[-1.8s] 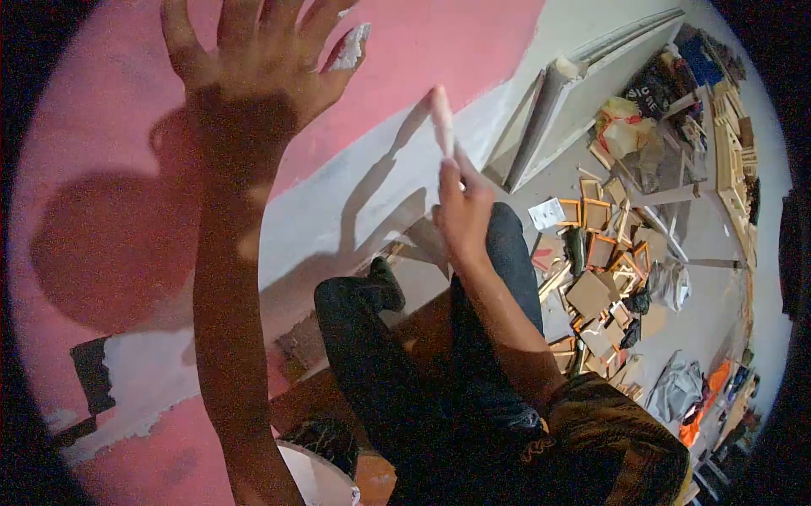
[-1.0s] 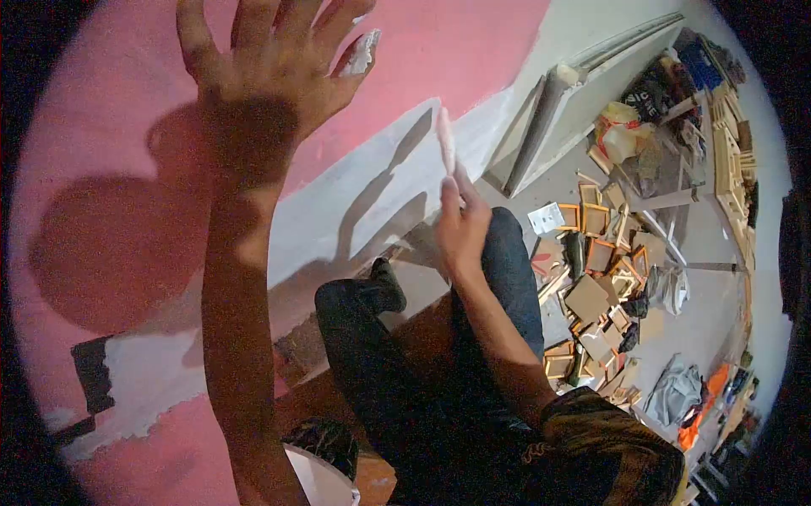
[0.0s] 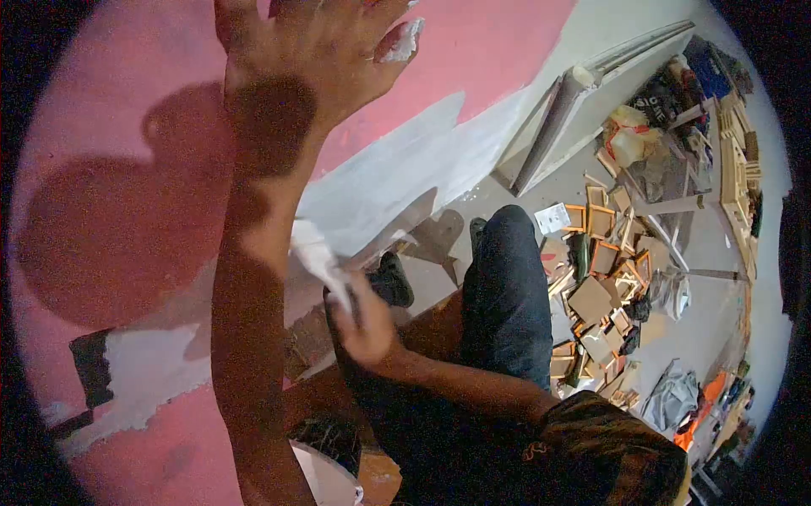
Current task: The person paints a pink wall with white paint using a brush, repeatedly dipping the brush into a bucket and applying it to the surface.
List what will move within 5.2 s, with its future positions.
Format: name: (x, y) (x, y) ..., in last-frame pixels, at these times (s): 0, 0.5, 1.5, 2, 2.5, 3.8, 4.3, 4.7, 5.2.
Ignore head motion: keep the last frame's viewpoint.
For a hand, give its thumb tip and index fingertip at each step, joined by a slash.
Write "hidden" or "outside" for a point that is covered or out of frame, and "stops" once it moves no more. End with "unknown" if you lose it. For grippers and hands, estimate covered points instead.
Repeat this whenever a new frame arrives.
paint-covered flat brush: (324, 266) (440, 161) (357, 228) (485, 147) (434, 190) (472, 148) (461, 137) (468, 135) (489, 161)
left hand: (388, 9)/outside (394, 2)/outside (386, 8)/outside (398, 33)/outside outside (374, 5)/outside (388, 17)/outside (400, 23)/outside (409, 31)/outside
right hand: (339, 303)/(339, 272) (434, 185)/(443, 175) (357, 256)/(367, 246) (482, 172)/(484, 170) (437, 219)/(447, 202) (478, 172)/(477, 156) (464, 163)/(465, 145) (479, 163)/(477, 147) (502, 189)/(499, 169)

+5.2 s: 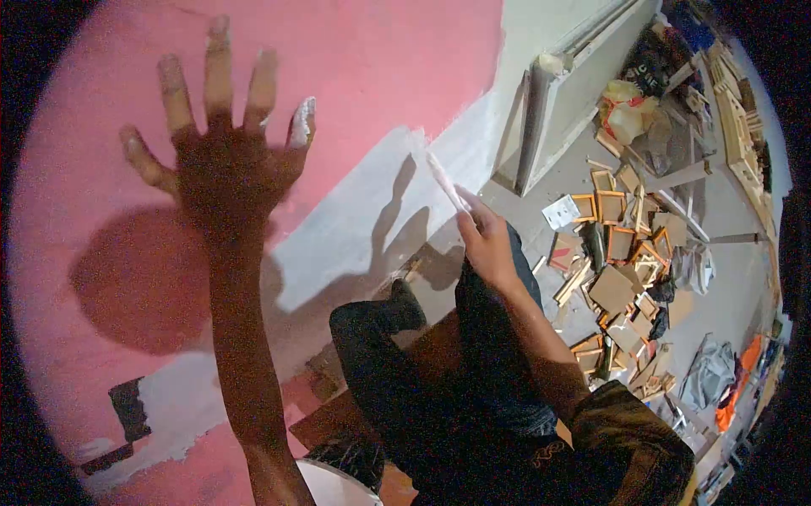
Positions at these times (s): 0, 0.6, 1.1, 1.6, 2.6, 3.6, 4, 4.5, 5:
paint-covered flat brush: (446, 185) (425, 192) (419, 202) (322, 292) (376, 345) (322, 439) (324, 465) (330, 477) (345, 455)
bucket of white paint: (341, 482) (341, 482) (341, 482) (341, 482) (341, 482) (341, 482) (327, 476) (339, 468) (343, 463)
left hand: (297, 101)/(268, 52) (254, 335)/(217, 326) (316, 426)/(300, 415) (321, 443)/(308, 428) (318, 444)/(298, 436) outside (303, 498)/(302, 489) (310, 485)/(308, 480) (310, 485)/(313, 481)
right hand: (462, 212)/(459, 190) (418, 219)/(426, 199) (417, 217)/(414, 215) (329, 314)/(326, 299) (393, 366)/(389, 348) (348, 451)/(344, 440) (339, 469)/(337, 462) (333, 477)/(332, 468) (344, 457)/(343, 448)

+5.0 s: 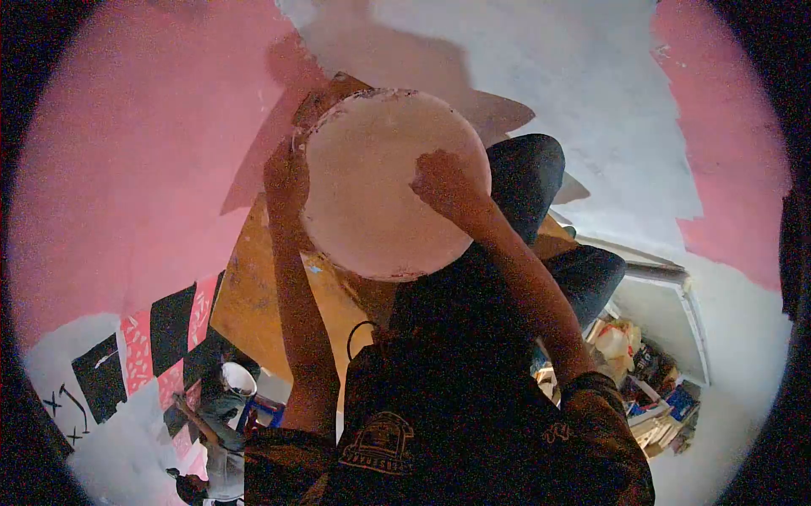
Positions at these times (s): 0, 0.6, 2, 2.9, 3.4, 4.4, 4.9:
paint-covered flat brush: (413, 183) (425, 181) (466, 237) (440, 235) (456, 240) (650, 237) (675, 260)
bucket of white paint: (393, 185) (395, 186) (408, 185) (395, 184) (395, 190) (408, 207) (408, 207)
left hand: (299, 140)/(294, 141) (300, 141)/(294, 138) (311, 96)/(305, 124) (312, 127)/(319, 121) (313, 117)/(311, 115) (768, 225)/(778, 230) (766, 205)/(776, 223)
right hand: (411, 184)/(424, 177) (446, 197)/(452, 190) (489, 275)/(497, 254) (477, 268)/(476, 248) (486, 260)/(480, 243) (638, 260)/(637, 244) (669, 266)/(671, 264)

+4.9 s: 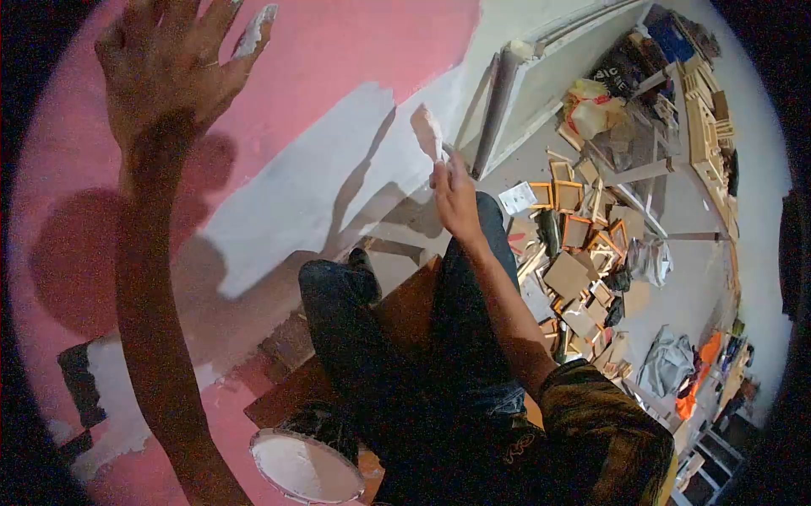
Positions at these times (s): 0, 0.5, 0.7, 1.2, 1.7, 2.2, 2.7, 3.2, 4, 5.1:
paint-covered flat brush: (433, 143) (401, 127) (418, 126) (382, 132) (412, 124) (385, 115) (395, 118) (388, 112) (355, 163) (366, 133)
left hand: (213, 20)/outside (203, 29)/outside (210, 27)/outside (217, 36)/outside (214, 35)/outside (218, 28)/outside (215, 30)/outside (217, 29)/outside (225, 22)/outside (236, 25)/outside
right hand: (437, 165)/(441, 148) (408, 144)/(409, 132) (420, 144)/(422, 134) (390, 157)/(393, 142) (415, 145)/(417, 133) (395, 142)/(398, 127) (401, 147)/(405, 128) (390, 140)/(398, 124) (362, 186)/(365, 170) (362, 163)/(370, 148)

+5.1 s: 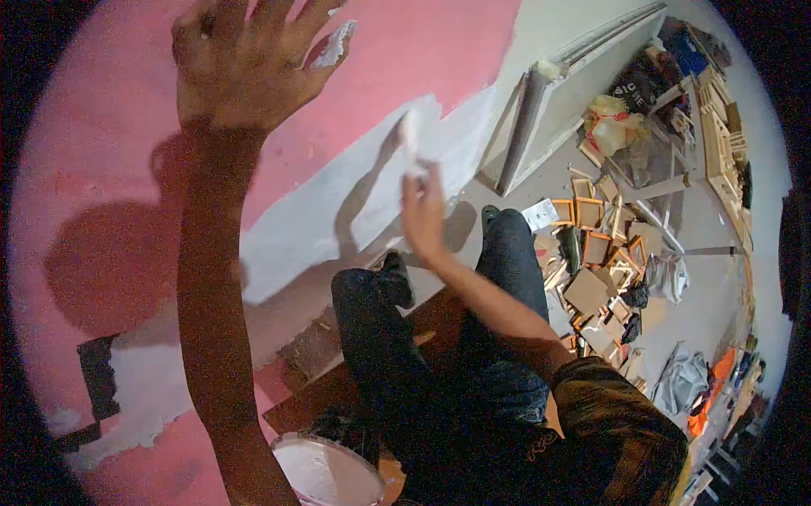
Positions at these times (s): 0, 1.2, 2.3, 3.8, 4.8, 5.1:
paint-covered flat brush: (412, 148) (374, 243) (453, 159) (436, 147) (501, 246) (487, 290)
left hand: (308, 32)/outside (321, 15)/outside (320, 31)/outside (318, 30)/outside (385, 196)/(378, 152) (436, 342)/(431, 329)
right hand: (407, 176)/(415, 162) (390, 268)/(396, 247) (438, 183)/(449, 172) (424, 179)/(437, 170) (505, 268)/(501, 269) (492, 310)/(484, 312)

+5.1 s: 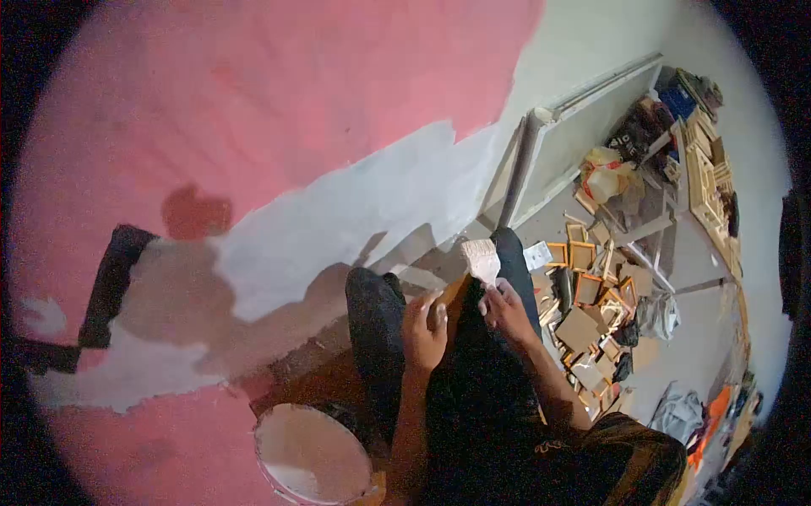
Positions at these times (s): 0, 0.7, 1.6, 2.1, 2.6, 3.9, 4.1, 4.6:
paint-covered flat brush: (485, 268) (312, 407) (320, 426) (319, 431) (328, 453) (311, 454) (302, 431) (305, 421)
left hand: (442, 305)/(439, 293) (215, 482)/(211, 470) (264, 454)/(248, 452) (269, 453)/(255, 451) (260, 454)/(260, 453) (258, 451)/(254, 447) stops
right hand: (490, 284)/(483, 289) (332, 416)/(322, 404) (327, 430)/(328, 426) (322, 435)/(320, 424) (335, 461)/(328, 451) (317, 460)/(310, 454) (297, 426)/(298, 421) (293, 396)/(298, 399)

